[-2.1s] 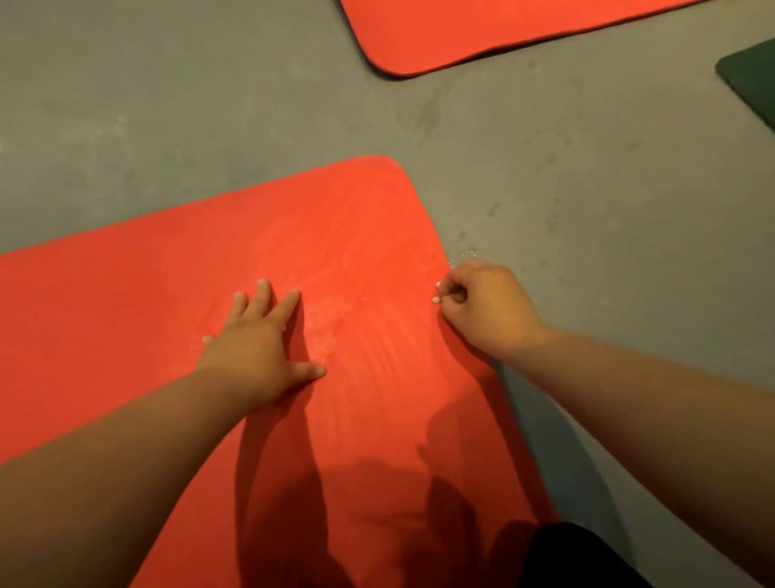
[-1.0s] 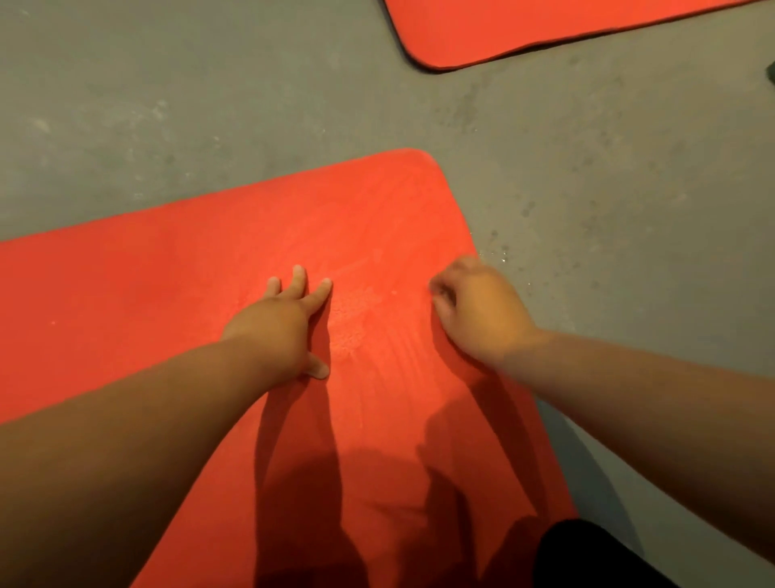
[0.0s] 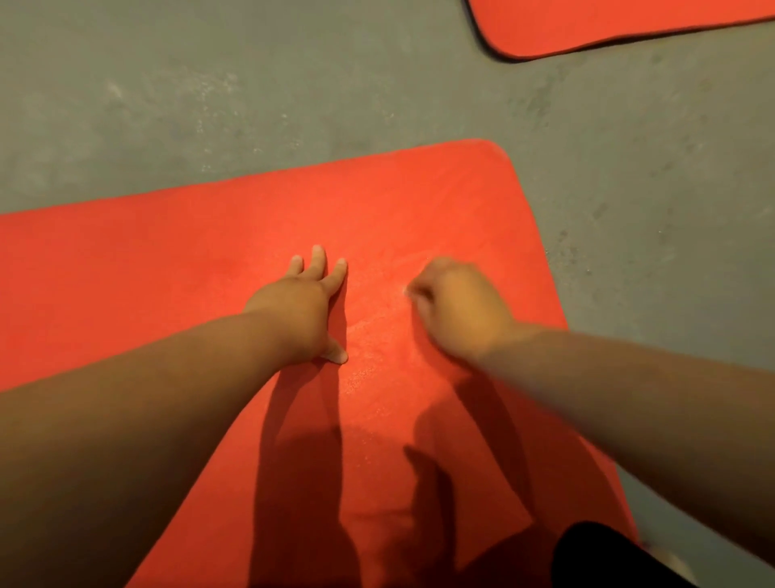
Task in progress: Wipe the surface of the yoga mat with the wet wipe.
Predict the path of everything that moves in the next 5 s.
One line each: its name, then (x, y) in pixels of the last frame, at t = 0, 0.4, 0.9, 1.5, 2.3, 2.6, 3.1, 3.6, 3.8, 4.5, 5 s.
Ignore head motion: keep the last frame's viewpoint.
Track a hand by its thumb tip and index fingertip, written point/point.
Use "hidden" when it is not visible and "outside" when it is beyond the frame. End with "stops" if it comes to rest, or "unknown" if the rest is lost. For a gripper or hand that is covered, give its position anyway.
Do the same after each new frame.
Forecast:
small crumpled white wet wipe: (408, 291) (409, 248) (388, 246) (374, 276) (335, 359) (463, 319) (476, 275) (423, 267) (391, 192) (443, 222) (453, 222)
left hand: (343, 360)/(346, 251) (326, 361)/(339, 250) (302, 358)/(301, 244) (282, 353)/(265, 260) (336, 359)/(346, 341) (447, 318)/(443, 320) (476, 263)/(476, 248) (413, 288)/(415, 286) (384, 189)/(386, 191) (440, 226)/(436, 241) (444, 227)/(444, 242)
right hand: (418, 291)/(412, 293) (417, 239)/(413, 238) (397, 240)/(392, 238) (327, 311)/(313, 310) (351, 345)/(349, 356) (473, 302)/(484, 312) (482, 263)/(488, 262) (516, 261)/(509, 244) (497, 265)/(489, 246) (509, 245)/(498, 228) (522, 229)/(507, 205)

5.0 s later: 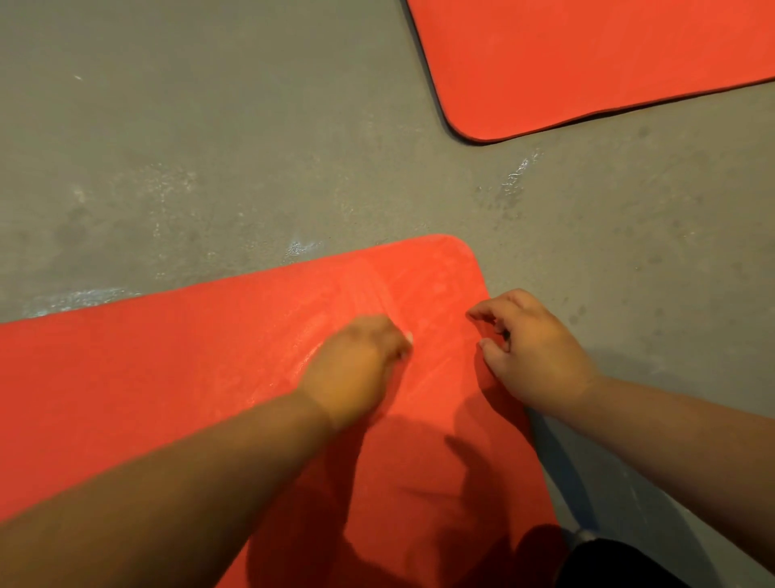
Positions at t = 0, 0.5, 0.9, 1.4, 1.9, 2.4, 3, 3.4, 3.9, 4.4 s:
small crumpled white wet wipe: (408, 338) (419, 322) (412, 259) (444, 252) (458, 254) (498, 291) (459, 336) (421, 260) (376, 334) (238, 334)
left hand: (396, 348)/(401, 358) (410, 329)/(412, 338) (399, 261)/(407, 262) (433, 253)/(435, 256) (445, 253)/(455, 252) (478, 292)/(489, 291) (449, 344)/(446, 351) (412, 256)/(415, 253) (368, 333)/(370, 334) (221, 338)/(232, 331)
right hand: (487, 342)/(470, 313) (506, 327)/(484, 304) (508, 322)/(483, 303) (517, 320)/(493, 305) (519, 320)/(498, 307) (558, 327)/(539, 315) (510, 343)/(491, 323) (522, 335)/(506, 334) (511, 374)/(493, 365) (417, 419)/(403, 384)

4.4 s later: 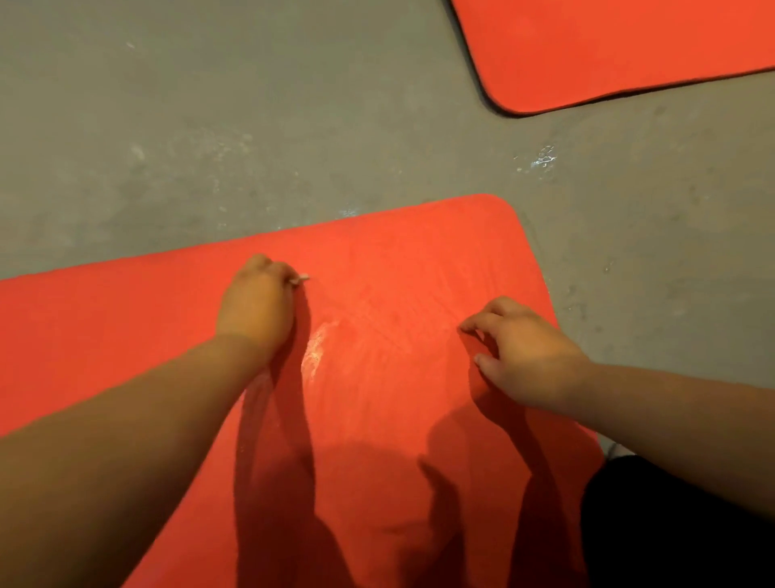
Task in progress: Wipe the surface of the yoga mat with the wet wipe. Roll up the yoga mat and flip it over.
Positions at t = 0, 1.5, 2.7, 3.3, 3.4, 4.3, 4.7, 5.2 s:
red yoga mat: (291, 400) (291, 400) (291, 400) (291, 400) (291, 400) outside hidden hidden
small crumpled white wet wipe: (299, 280) hidden hidden hidden outside outside stops

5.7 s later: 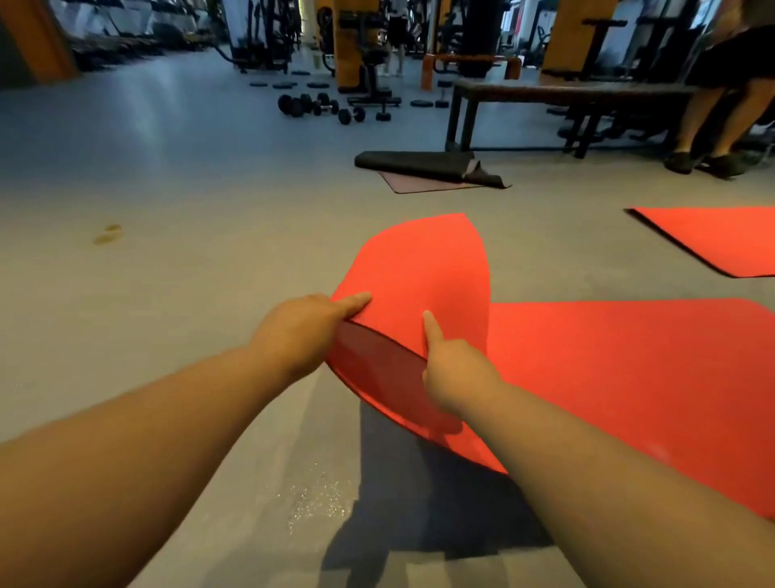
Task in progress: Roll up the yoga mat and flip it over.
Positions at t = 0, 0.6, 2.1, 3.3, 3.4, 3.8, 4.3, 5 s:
red yoga mat: (533, 364) (396, 393) (362, 449) (419, 432) (424, 423) (461, 427) (439, 385) (432, 406)
left hand: (332, 313)/(372, 279) (118, 307)/(158, 275) (117, 552)/(184, 474) (272, 579)/(259, 508) (286, 552)/(281, 484) (336, 560)/(324, 531) (281, 415)/(285, 386) (338, 541)/(323, 455)
right hand: (434, 369)/(428, 306) (223, 392)/(256, 339) (294, 552)/(320, 474) (455, 575)/(415, 485) (445, 545)/(418, 467) (498, 539)/(475, 467) (428, 457)/(413, 382) (555, 531)/(532, 442)

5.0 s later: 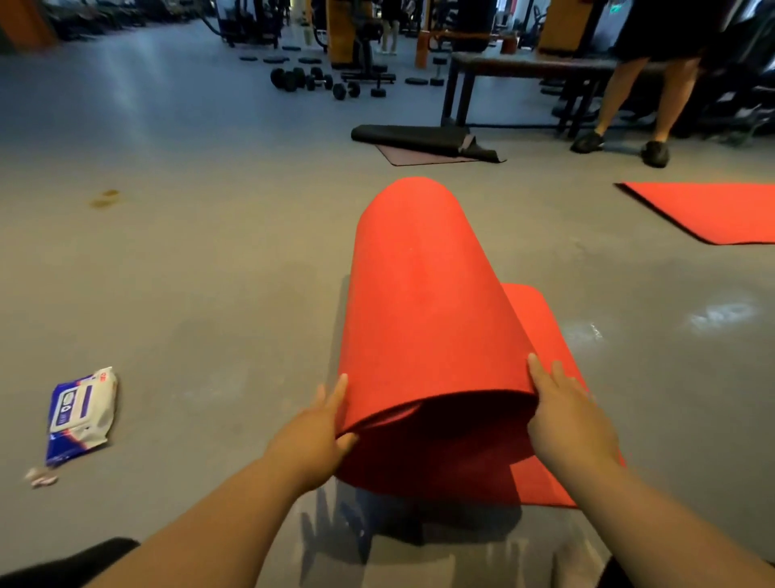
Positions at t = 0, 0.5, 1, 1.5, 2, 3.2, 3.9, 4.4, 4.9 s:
red yoga mat: (436, 339) (509, 336) (586, 338) (635, 295) (610, 298) (429, 254) (327, 203) (252, 186) (219, 222)
left hand: (359, 434)/(343, 364) (432, 434)/(451, 366) (534, 440)/(522, 363) (604, 260)/(639, 233) (524, 258)/(555, 237) (411, 250)/(387, 180) (265, 126)/(292, 88) (238, 143)/(266, 69) (134, 196)/(198, 159)
right hand: (549, 412)/(529, 344) (634, 352)/(566, 311) (726, 394)/(705, 367) (741, 355)/(735, 291) (729, 358)/(693, 297) (538, 218)/(513, 185) (362, 136)/(330, 108) (317, 126)/(290, 119) (360, 152)/(362, 154)

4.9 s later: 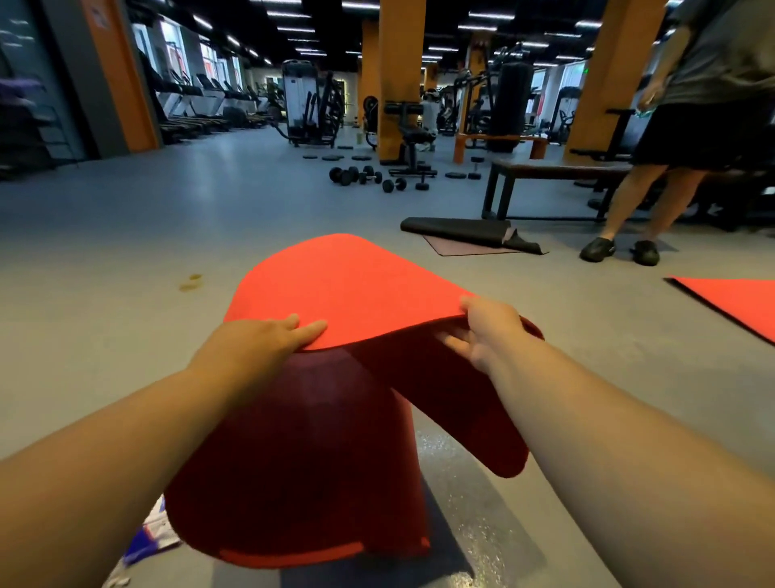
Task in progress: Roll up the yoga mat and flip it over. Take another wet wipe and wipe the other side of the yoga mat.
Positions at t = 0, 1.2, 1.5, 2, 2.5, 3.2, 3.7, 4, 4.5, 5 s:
red yoga mat: (339, 358) outside (769, 424) (525, 421) stops
small crumpled white wet wipe: (117, 580) (117, 580) (117, 580) (117, 580) (117, 580) (117, 580) (127, 585) (133, 575) outside hidden
blue and white wet wipe pack: (153, 531) (153, 531) (153, 531) (153, 531) (153, 531) (153, 531) (153, 531) (153, 531) (153, 531) (171, 497)
left hand: (281, 340)/(330, 308) outside outside (672, 456)/(664, 456) (384, 375)/(385, 374) (132, 486)/(144, 485) (129, 581)/(125, 582) (135, 559)/(127, 569) (91, 548)/(93, 559) (179, 487)/(139, 484)
right hand: (459, 297)/(457, 296) outside outside (725, 437)/(730, 433) (453, 407)/(451, 399) (224, 490)/(213, 483) (193, 540)/(181, 537) (187, 541)/(174, 540) (188, 502)/(182, 499) (198, 478)/(189, 473)

